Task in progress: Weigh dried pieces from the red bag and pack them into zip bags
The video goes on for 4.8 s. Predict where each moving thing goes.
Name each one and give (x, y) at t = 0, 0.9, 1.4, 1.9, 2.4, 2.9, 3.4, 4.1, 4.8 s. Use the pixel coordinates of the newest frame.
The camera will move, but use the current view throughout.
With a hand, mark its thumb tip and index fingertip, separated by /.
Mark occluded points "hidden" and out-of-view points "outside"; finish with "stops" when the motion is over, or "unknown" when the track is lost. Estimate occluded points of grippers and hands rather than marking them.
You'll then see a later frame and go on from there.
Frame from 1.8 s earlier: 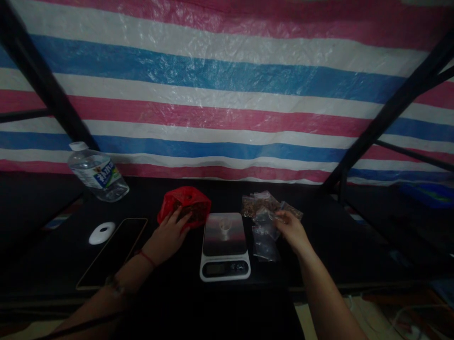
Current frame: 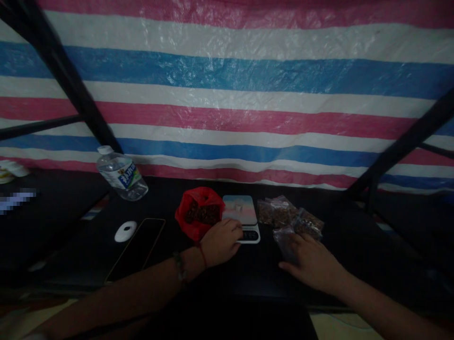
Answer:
small clear zip bag for dried pieces: (265, 212) (263, 208) (259, 193) (241, 213) (237, 220) (239, 226) (238, 222) (227, 207) (201, 200)
left hand: (238, 249)/(241, 244) (224, 264)/(225, 270) (226, 211)/(224, 217) (235, 213)/(232, 222) (239, 219)/(235, 229) (239, 228)/(232, 236) (231, 232)/(228, 237) (195, 203)/(202, 198) (185, 202)/(191, 201)
right hand: (281, 260)/(281, 242) (263, 216)/(261, 215) (270, 194)/(269, 191) (250, 203)/(248, 201) (235, 230)/(243, 231) (240, 229)/(245, 238) (241, 234)/(237, 212) (234, 217)/(237, 203) (212, 194)/(209, 193)

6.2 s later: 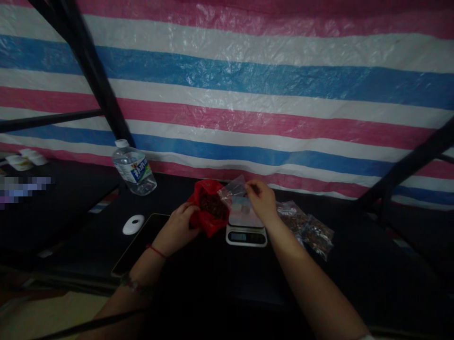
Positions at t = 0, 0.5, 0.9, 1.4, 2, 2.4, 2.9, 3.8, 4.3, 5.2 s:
small clear zip bag for dried pieces: (233, 191) (279, 203) (282, 212) stops
small clear zip bag for dried pieces: hidden hidden (290, 217) (308, 200) (249, 222) (248, 224) (247, 226) (248, 227) (246, 221) (246, 222)
left hand: (198, 226)/(202, 209) (213, 204)/(221, 195) (235, 202)/(238, 201) (234, 206)/(238, 204) (250, 224)/(244, 230) (250, 225)/(242, 232) (251, 227)/(243, 234) (252, 226)/(248, 232) (250, 219)/(243, 227) (237, 224)/(231, 230)
right hand: (247, 186)/(244, 186) (287, 202)/(284, 200) (287, 217)/(290, 205) (311, 197)/(317, 188) (252, 218)/(245, 212) (253, 219)/(247, 213) (252, 219)/(245, 215) (238, 233)/(254, 235) (245, 222)/(246, 231) (243, 233)/(243, 210)

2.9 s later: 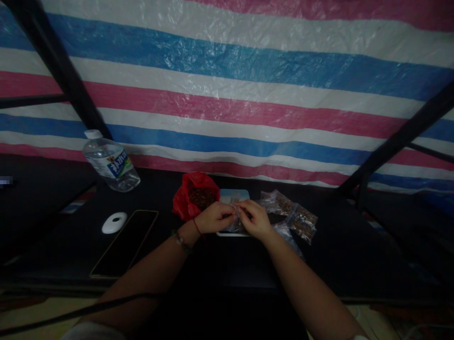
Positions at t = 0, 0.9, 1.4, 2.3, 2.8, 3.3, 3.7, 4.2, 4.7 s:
small clear zip bag for dried pieces: (235, 217) (235, 219) (234, 212) (233, 214) (226, 195) (215, 187) (212, 188) (213, 189) (216, 192)
left hand: (238, 218)/(231, 225) (239, 217)/(236, 223) (237, 210)/(231, 219) (224, 216)/(218, 222) (198, 182)/(203, 179) (215, 204)/(213, 174) (210, 200)/(208, 172) (215, 199)/(208, 170) (217, 201)/(208, 170)
right hand: (240, 211)/(233, 207) (225, 225)/(241, 226) (232, 214)/(234, 223) (231, 225)/(231, 202) (228, 204)/(228, 194) (214, 190)/(215, 181) (216, 183)/(215, 184) (216, 187)/(211, 189) (215, 185)/(212, 186)

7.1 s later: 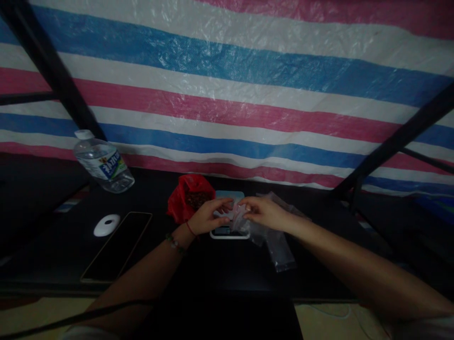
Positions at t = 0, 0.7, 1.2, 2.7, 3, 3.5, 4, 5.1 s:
empty clear zip bags: (280, 249) (280, 249) (280, 249) (272, 244) (269, 236) hidden hidden (271, 233)
small clear zip bag for dried pieces: (238, 217) (221, 215) (225, 206) hidden hidden hidden hidden hidden
small clear zip bag for dried pieces: (233, 212) (221, 215) (225, 206) hidden hidden hidden hidden hidden
small clear zip bag for dried pieces: (292, 232) (292, 232) (292, 232) (292, 232) (292, 232) (292, 232) (292, 232) (288, 210)
left hand: (231, 222)/(234, 202) (218, 201)/(221, 197) (212, 195)/(214, 192) (226, 211)/(229, 210) (226, 211)/(229, 212) (227, 212)/(229, 212) (227, 213)/(229, 214) (221, 207)/(223, 206)
right hand: (246, 217)/(237, 207) (225, 219)/(222, 205) (225, 217)/(231, 199) (271, 253)/(268, 233) (266, 239)/(267, 223) (257, 231)/(257, 226) (256, 238)/(256, 221) (287, 215)/(289, 206)

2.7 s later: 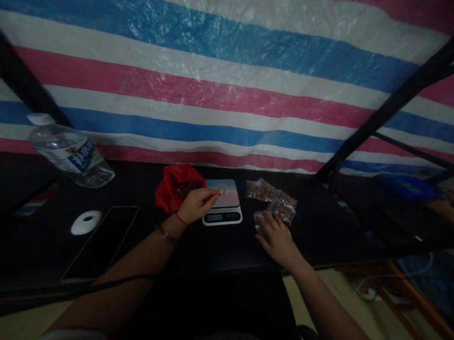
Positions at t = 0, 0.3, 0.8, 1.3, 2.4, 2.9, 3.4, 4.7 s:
empty clear zip bags: (263, 224) (260, 217) hidden hidden (260, 213) stops
small clear zip bag for dried pieces: (282, 211) (282, 211) (282, 211) (282, 211) (279, 191) (211, 197) (211, 203) (213, 206)
left hand: (218, 197)/(220, 196) (218, 197)/(220, 198) (218, 198)/(220, 199) (219, 199)/(220, 200) (212, 193)/(214, 193) (207, 197)/(208, 202) (213, 202)/(208, 210) (212, 209)/(206, 215)
right hand: (261, 233)/(259, 216) (257, 222)/(257, 207) (248, 215)/(248, 211) (248, 221)/(247, 206) (276, 197)/(278, 189) (210, 203)/(208, 191) (205, 213)/(216, 216) (215, 210)/(220, 217)

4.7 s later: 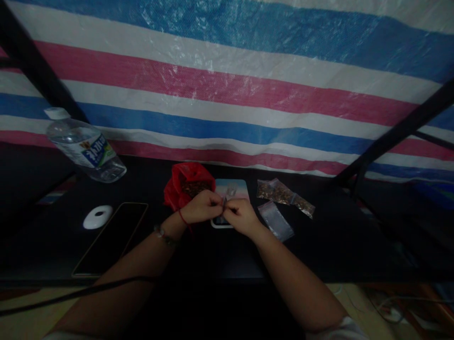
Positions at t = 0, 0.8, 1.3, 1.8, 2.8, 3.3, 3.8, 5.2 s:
small clear zip bag for dried pieces: (223, 209) (223, 200) (220, 183) (213, 179) (209, 177) (228, 186) (241, 220) (278, 223)
left hand: (222, 211)/(215, 218) (212, 203)/(209, 211) (198, 178)/(201, 175) (210, 197)/(209, 164) (210, 193)/(201, 159) (218, 197)/(213, 166) (231, 213)/(231, 213) (223, 202)/(226, 202)
right hand: (225, 212)/(229, 220) (221, 213)/(220, 191) (221, 195)/(225, 180) (209, 186)/(208, 173) (213, 174)/(211, 175) (238, 188)/(242, 186) (247, 209)/(243, 210) (277, 191)/(283, 177)

